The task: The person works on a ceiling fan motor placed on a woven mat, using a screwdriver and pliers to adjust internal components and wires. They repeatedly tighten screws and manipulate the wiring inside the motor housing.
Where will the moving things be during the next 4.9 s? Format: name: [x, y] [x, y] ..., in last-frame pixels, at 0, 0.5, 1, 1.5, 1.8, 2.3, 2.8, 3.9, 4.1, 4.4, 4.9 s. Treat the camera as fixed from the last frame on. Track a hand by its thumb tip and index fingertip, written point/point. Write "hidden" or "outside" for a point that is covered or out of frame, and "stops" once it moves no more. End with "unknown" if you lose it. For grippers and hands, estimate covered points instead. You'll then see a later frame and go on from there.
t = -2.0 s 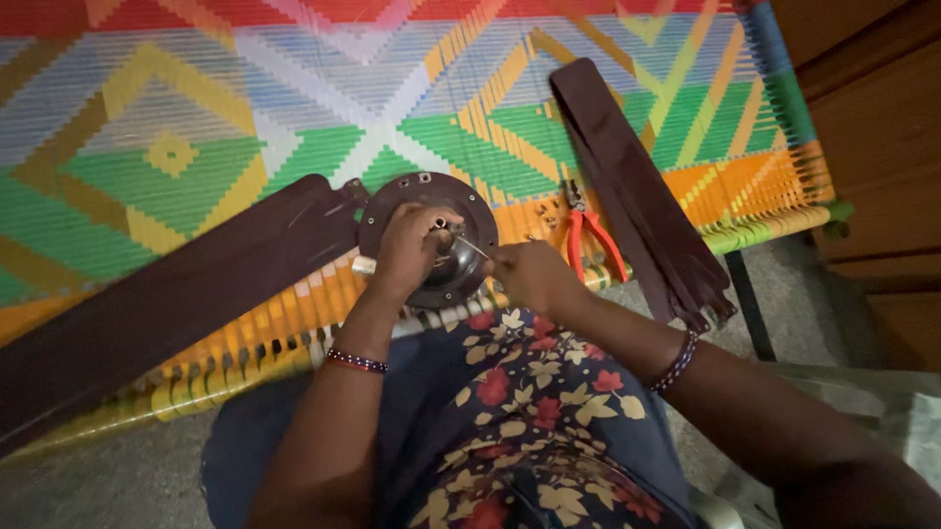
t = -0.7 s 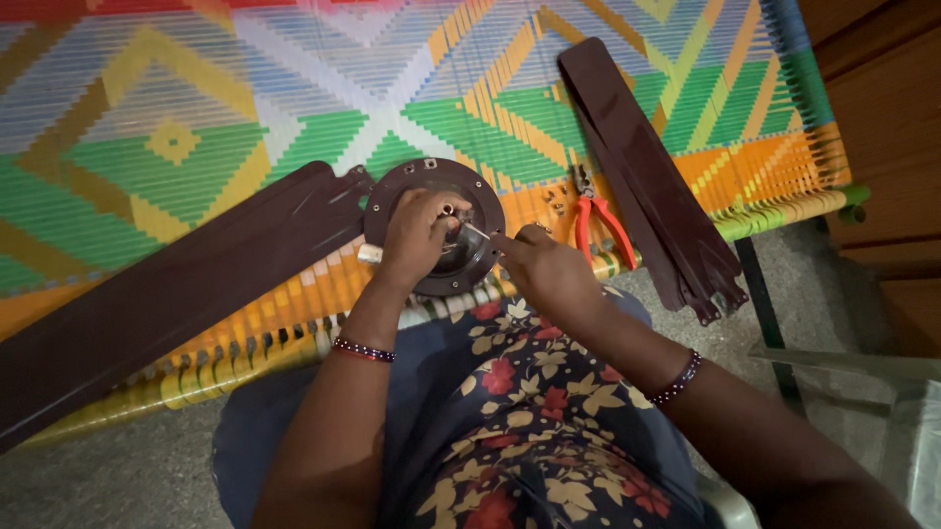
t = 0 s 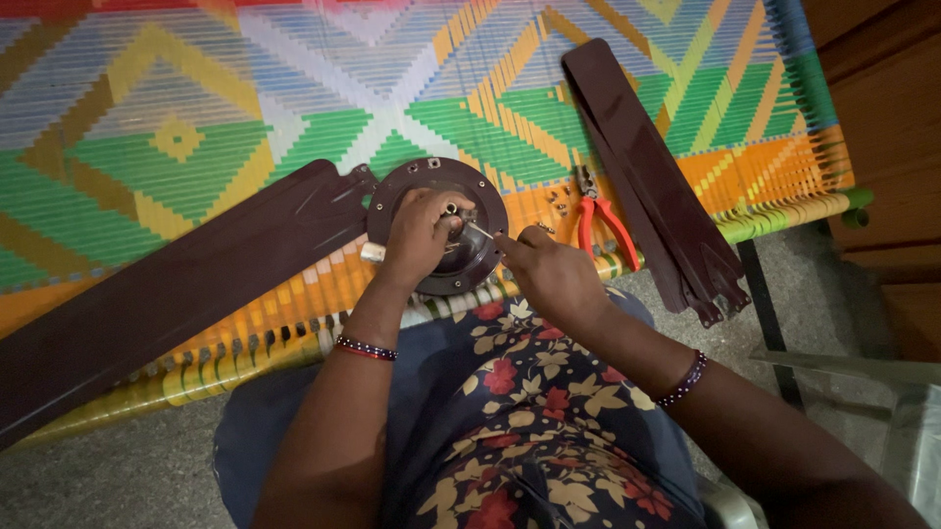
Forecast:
screwdriver with dark handle: [490, 237] [490, 235] [489, 235] [494, 245] [507, 252] [730, 418] hidden [688, 333] [647, 343] [591, 269] [578, 247]
left hand: [458, 219]/[466, 203] [458, 218]/[468, 203] [460, 218]/[468, 201] [457, 218]/[467, 203] [462, 222]/[473, 203] [433, 299]/[439, 258] [281, 424]/[277, 378] [438, 488]/[440, 441] [477, 454]/[486, 419] [456, 350]/[470, 329] [450, 240]/[461, 226]
right hand: [505, 265]/[501, 237] [514, 260]/[499, 240] [514, 260]/[500, 232] [500, 248]/[483, 237] [517, 254]/[499, 247] [708, 419]/[698, 427] [737, 472]/[736, 483] [662, 340]/[647, 321] [633, 347]/[616, 329] [577, 272]/[572, 254] [514, 224]/[518, 219]

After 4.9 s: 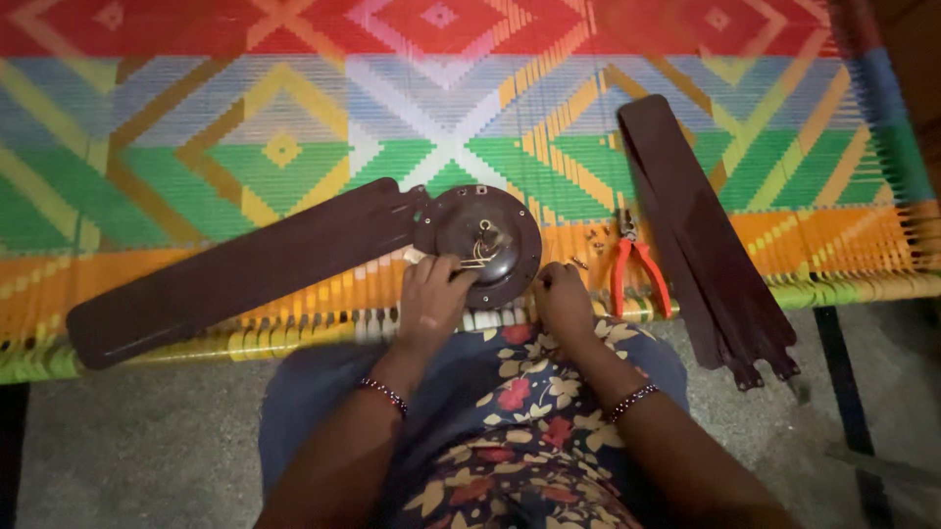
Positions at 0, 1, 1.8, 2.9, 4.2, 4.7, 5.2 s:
screwdriver with dark handle: [582, 310] [565, 251] stops
white capacitor with wires: [415, 257] [431, 272] [446, 273] [427, 262] hidden hidden hidden
left hand: [463, 286]/[475, 274] [416, 265]/[408, 253] [455, 273]/[446, 264] [496, 268]/[497, 265] stops
right hand: [537, 281]/[542, 276] [495, 287]/[501, 281] [509, 273]/[508, 282] [512, 279]/[510, 277] [516, 266]/[516, 245] [515, 269]/[520, 248] [514, 263]/[510, 238]

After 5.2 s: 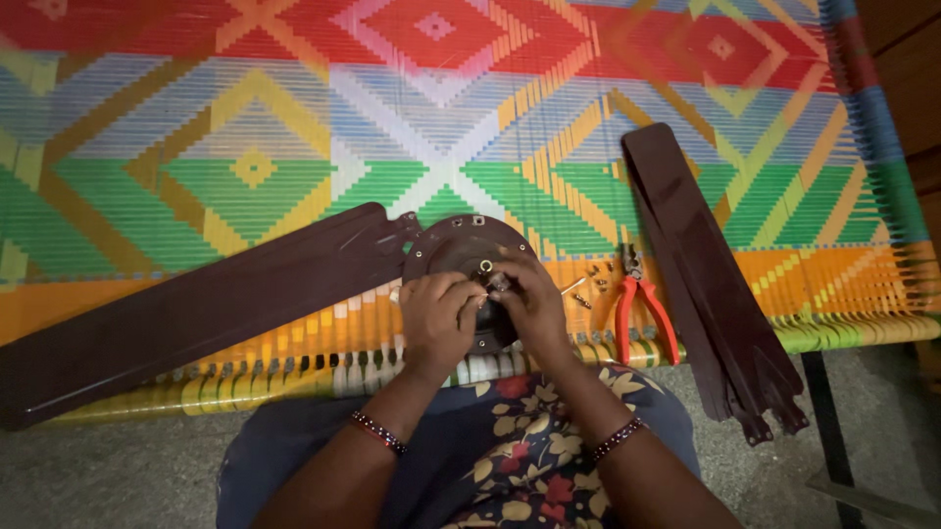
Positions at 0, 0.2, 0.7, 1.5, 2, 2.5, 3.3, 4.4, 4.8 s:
right hand: [502, 292]/[498, 265] [498, 295]/[502, 272] [510, 302]/[503, 280] [514, 294]/[509, 274] [509, 291]/[508, 274] [502, 303]/[502, 272] [504, 295]/[505, 267] [515, 290]/[516, 279] [518, 289]/[517, 275]

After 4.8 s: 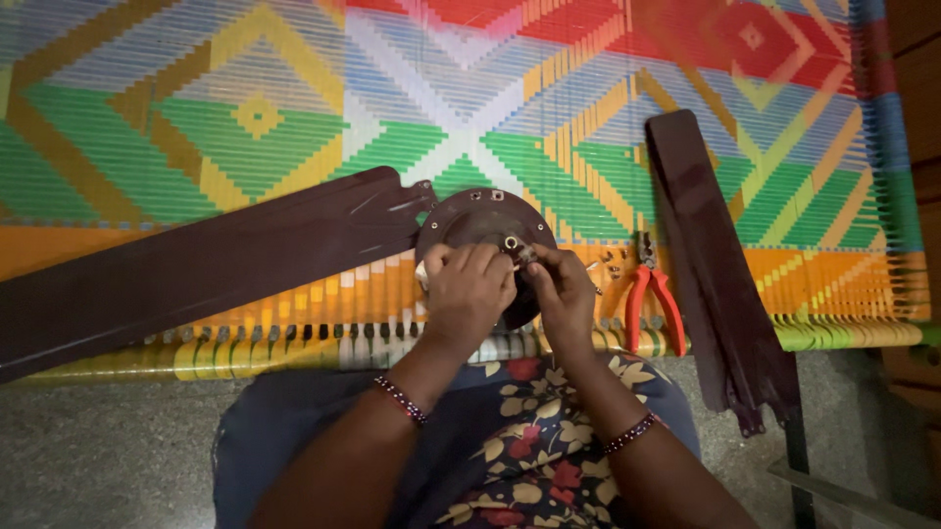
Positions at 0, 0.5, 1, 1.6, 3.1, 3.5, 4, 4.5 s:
right hand: [534, 266]/[534, 251] [524, 288]/[524, 279] [527, 281]/[527, 278] [526, 280]/[519, 289] [526, 283]/[524, 283] [522, 286]/[520, 285] [533, 283]/[524, 293] [522, 289]/[525, 282]

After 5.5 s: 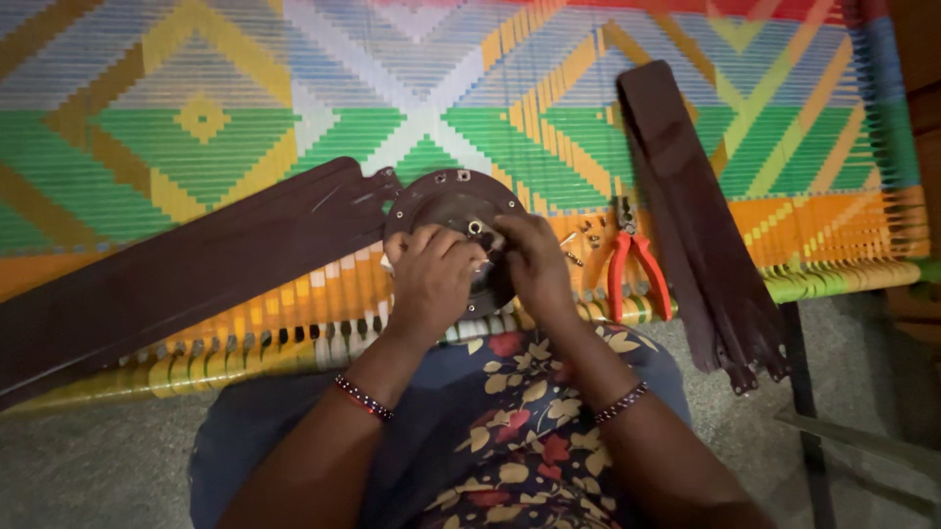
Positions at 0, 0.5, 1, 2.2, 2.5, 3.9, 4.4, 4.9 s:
left hand: [478, 259]/[479, 259] [478, 257]/[477, 253] [473, 253]/[470, 247] [471, 244]/[467, 243] [470, 245]/[466, 244] [483, 247]/[472, 244] [490, 249]/[476, 250] [481, 254]/[471, 236]

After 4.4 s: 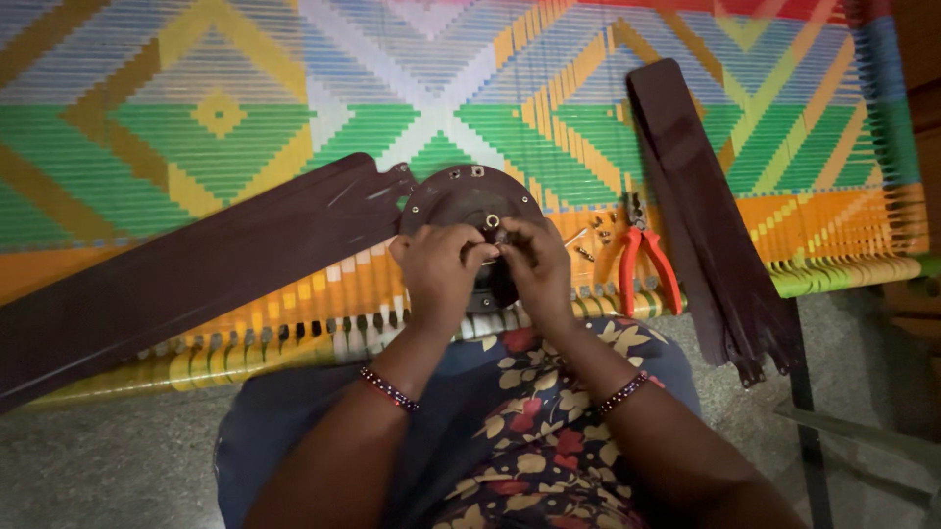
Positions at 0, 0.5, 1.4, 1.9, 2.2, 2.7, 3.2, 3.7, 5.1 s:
screwdriver with dark handle: [575, 237] [575, 237] [575, 237] [575, 237] [575, 237] [575, 237] [575, 237] [575, 237] [557, 255]
left hand: [495, 245]/[481, 246] [485, 250]/[475, 233] [488, 237]/[479, 243] [487, 238]/[485, 236] [490, 236]/[487, 232] [490, 237]/[489, 230] [494, 235]/[480, 225] [497, 244]/[506, 194] [497, 243]/[510, 214]
right hand: [504, 248]/[506, 222] [501, 244]/[508, 221] [503, 241]/[513, 224] [500, 241]/[515, 227] [499, 242]/[515, 231] [505, 242]/[516, 229] [505, 242]/[514, 220] [510, 242]/[513, 222] [556, 265]/[551, 255]

